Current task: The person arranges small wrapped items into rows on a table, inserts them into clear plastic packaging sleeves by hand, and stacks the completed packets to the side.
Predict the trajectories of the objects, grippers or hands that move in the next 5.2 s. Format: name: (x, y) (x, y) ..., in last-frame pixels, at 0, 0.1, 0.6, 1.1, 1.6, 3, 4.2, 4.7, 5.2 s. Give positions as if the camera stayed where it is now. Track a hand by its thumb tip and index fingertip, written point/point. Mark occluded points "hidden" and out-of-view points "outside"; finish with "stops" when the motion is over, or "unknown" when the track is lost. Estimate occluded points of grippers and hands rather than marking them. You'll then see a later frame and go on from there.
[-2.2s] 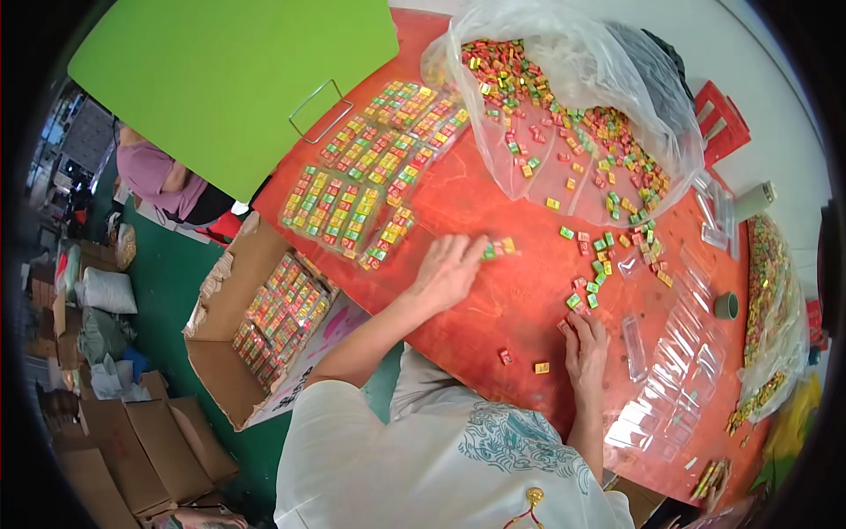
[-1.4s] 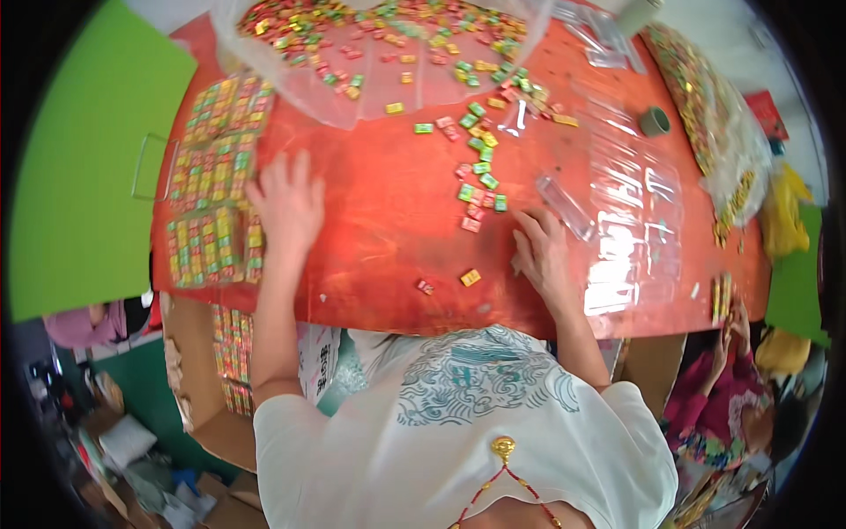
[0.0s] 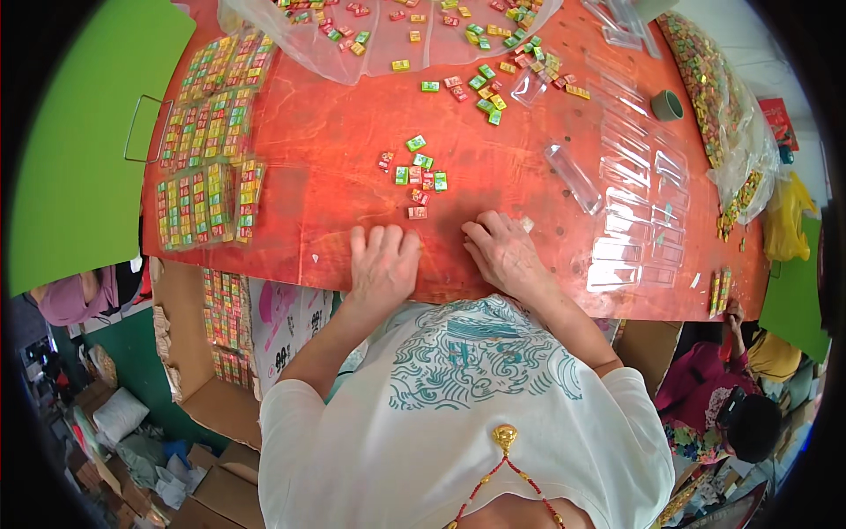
clear plastic sleeve: (574, 179) (574, 179) (574, 179) (574, 179) (574, 179) (574, 179) (574, 179) (569, 168) (528, 211)
row of wrapped candies: (419, 176) (419, 176) (419, 176) (419, 176) (418, 175) (420, 177) (440, 174) (433, 175) (433, 175)
left hand: (417, 251)/(409, 243) (409, 231)/(395, 230) (404, 231)/(394, 209) (417, 221)/(402, 209) (397, 195)/(386, 168) (386, 194)/(389, 166) (394, 191)/(394, 154) (387, 192)/(389, 154) (449, 211)/(441, 201)
right hand: (469, 248)/(467, 230) (461, 236)/(460, 221) (428, 227)/(435, 217) (434, 210)/(435, 198) (448, 192)/(446, 170) (465, 172)/(460, 154) (480, 182)/(485, 158) (561, 178)/(564, 172) (524, 227)/(521, 219)

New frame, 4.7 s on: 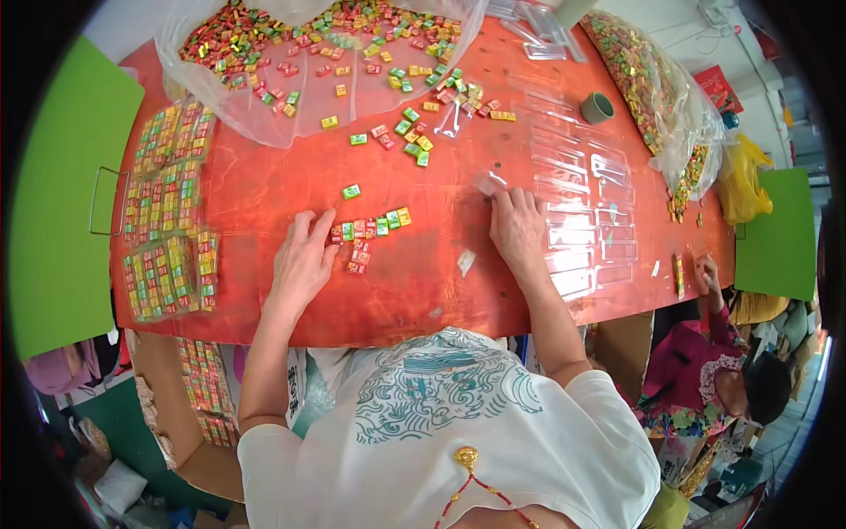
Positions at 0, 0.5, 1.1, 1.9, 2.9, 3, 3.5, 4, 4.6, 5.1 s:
clear plastic sleeve: (502, 193) (462, 246) (406, 285) (391, 294) (391, 294) (391, 294) (391, 294) (391, 294) (405, 295) (405, 294)
row of wrapped candies: (371, 226) (371, 226) (371, 226) (371, 226) (372, 226) (376, 224) (380, 232) (406, 291) stops
left hand: (331, 248)/(328, 211) (389, 259)/(381, 250) (367, 289)/(371, 298) (364, 272)/(362, 243) (349, 260)/(349, 218) (356, 253)/(358, 213) (369, 248)/(371, 225) (395, 309)/(397, 278) (400, 331)/(397, 285) (410, 332)/(411, 291)
right hand: (497, 204)/(499, 198) (464, 260)/(459, 253) (468, 250)/(466, 244) (387, 262)/(377, 241) (405, 235)/(397, 193) (399, 237)/(390, 198) (395, 240)/(390, 222) (428, 294)/(418, 266) (439, 290)/(423, 274) (446, 286)/(427, 267)

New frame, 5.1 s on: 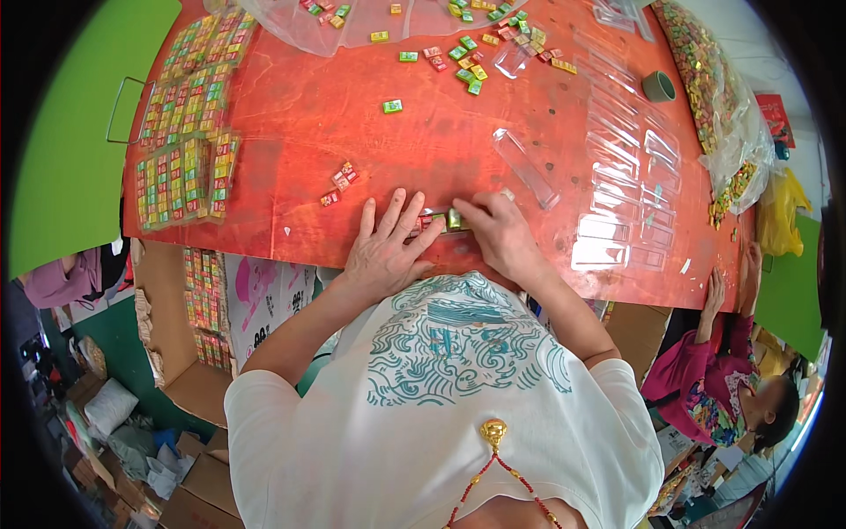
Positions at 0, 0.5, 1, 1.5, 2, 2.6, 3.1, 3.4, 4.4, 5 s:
clear plastic sleeve: (434, 222) (436, 222) (435, 223) (434, 223) (435, 221) (437, 218) (435, 220) (423, 215) (208, 177) (220, 161)
row of wrapped candies: (431, 222) (430, 223) (432, 224) (433, 223) (435, 221) (438, 219) (436, 220) (428, 214) (210, 173) (221, 159)
green wrapped candy: (455, 218) (464, 188) (462, 197) (461, 198) (458, 186) (469, 208) (467, 214) hidden hidden hidden
right hand: (477, 225)/(461, 201) (467, 197)/(468, 176) (468, 219)/(469, 202) (469, 218)/(463, 196) (475, 203)/(475, 190) (467, 214)/(472, 196) (470, 225)/(472, 194) (471, 222)/(466, 191) (494, 211)/(488, 188) (492, 218)/(486, 197)

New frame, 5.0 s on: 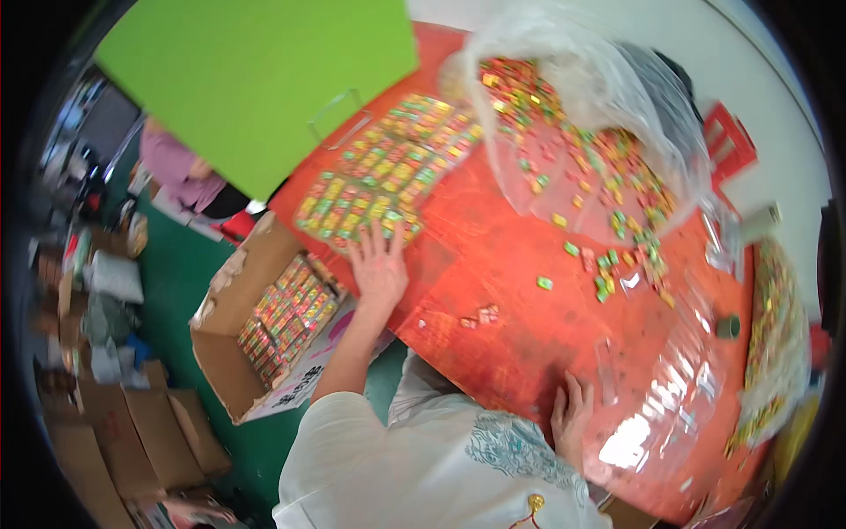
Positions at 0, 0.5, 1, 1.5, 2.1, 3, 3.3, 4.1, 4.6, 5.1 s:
clear plastic sleeve: (607, 370) (606, 351) (569, 336) (569, 336) (569, 336) hidden hidden hidden hidden hidden
row of wrapped candies: hidden hidden (586, 259) (569, 290) (561, 282) (544, 291) (542, 294) (541, 293) (534, 293) (526, 292)
left hand: (397, 257)/(395, 222) (411, 254)/(403, 216) (561, 268)/(576, 240) (554, 292)/(572, 263) (541, 293)/(537, 281) (520, 294)/(535, 282) (477, 304)/(484, 272) (471, 327)/(470, 290) (506, 311)/(509, 279) (501, 307)/(494, 269)
right hand: (563, 390)/(568, 372) (590, 367)/(606, 346) (587, 302)/(598, 283) (581, 307)/(588, 285) (559, 303)/(570, 289) (564, 293)/(571, 290) (554, 297)/(562, 291) (549, 313)/(553, 287) (547, 311)/(554, 281) (544, 311)/(556, 288)

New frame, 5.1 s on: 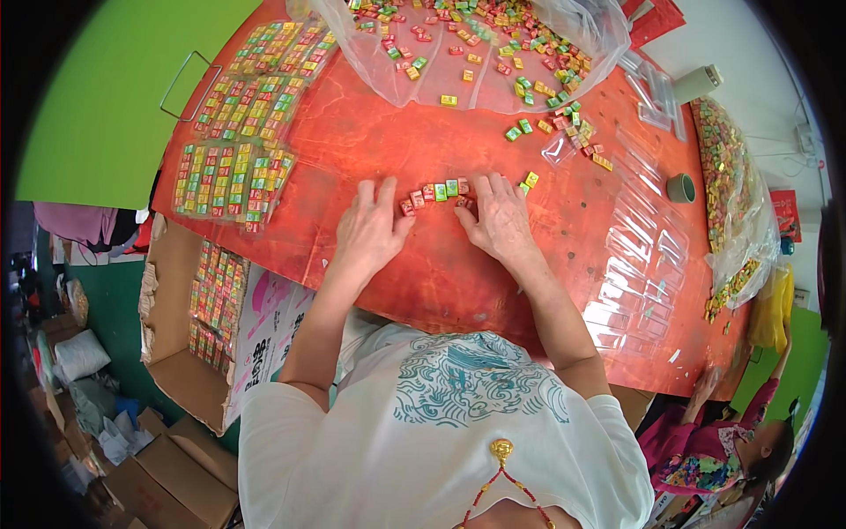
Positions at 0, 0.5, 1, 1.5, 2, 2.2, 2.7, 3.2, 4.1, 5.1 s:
clear plastic sleeve: hidden hidden hidden (451, 252) (447, 253) (447, 253) (447, 253) (449, 256) (439, 255) (318, 195)
row of wrapped candies: (436, 193) (441, 190) (451, 187) (447, 187) (445, 190) (449, 202) (455, 250) (451, 254) (440, 253) (317, 195)
left hand: (412, 218)/(391, 178) (418, 227)/(409, 180) (427, 216)/(423, 173) (423, 213)/(422, 175) (428, 206)/(430, 181) (432, 216)/(438, 193) (430, 257)/(432, 222) (439, 291)/(444, 235) (418, 246)/(420, 201) (335, 198)/(323, 168)
right hand: (463, 209)/(470, 180) (473, 204)/(483, 199) (477, 190)/(485, 171) (472, 270)/(464, 248) (453, 200)/(449, 177) (461, 213)/(459, 191) (483, 256)/(485, 233) (480, 260)/(478, 244) (513, 223)/(522, 201) (517, 228)/(519, 207)

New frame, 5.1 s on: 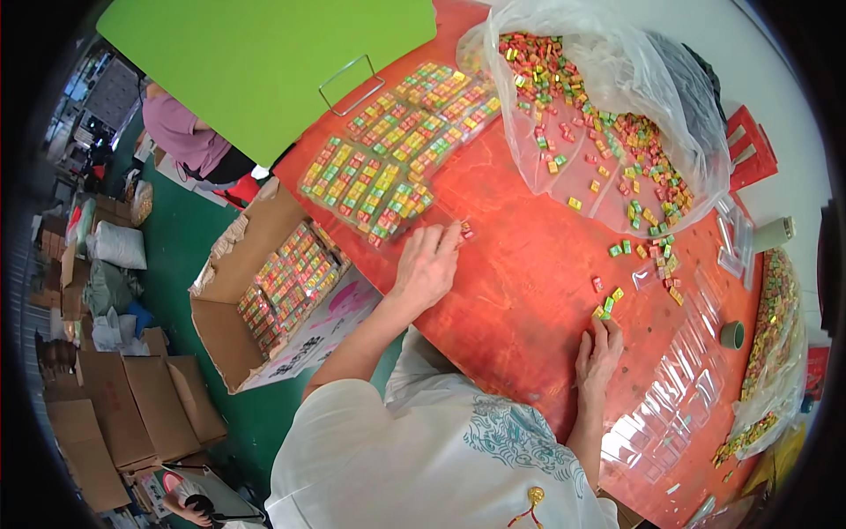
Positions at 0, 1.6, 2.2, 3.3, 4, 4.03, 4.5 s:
clear plastic sleeve: (443, 243) (446, 104) hidden hidden hidden hidden hidden
row of wrapped candies: (443, 243) (446, 103) hidden hidden hidden hidden hidden
red wrapped candy: (598, 284) (598, 284) (598, 284) (595, 288) (588, 305) (589, 306) hidden
yellow wrapped candy: (617, 294) (617, 294) (617, 294) (617, 294) (612, 296) (612, 296) (607, 329)
left hand: (456, 252)/(458, 223) (454, 123)/(457, 110) (472, 91)/(466, 82) (580, 292)/(603, 273) (581, 303)/(577, 295) (582, 300)/(580, 292) (594, 301)/(598, 288)
right hand: (588, 335)/(597, 317) (588, 339)/(595, 322) (580, 334)/(591, 315) (572, 358)/(584, 346) (612, 307)/(612, 290) (613, 306)/(612, 288) (609, 335)/(607, 317)

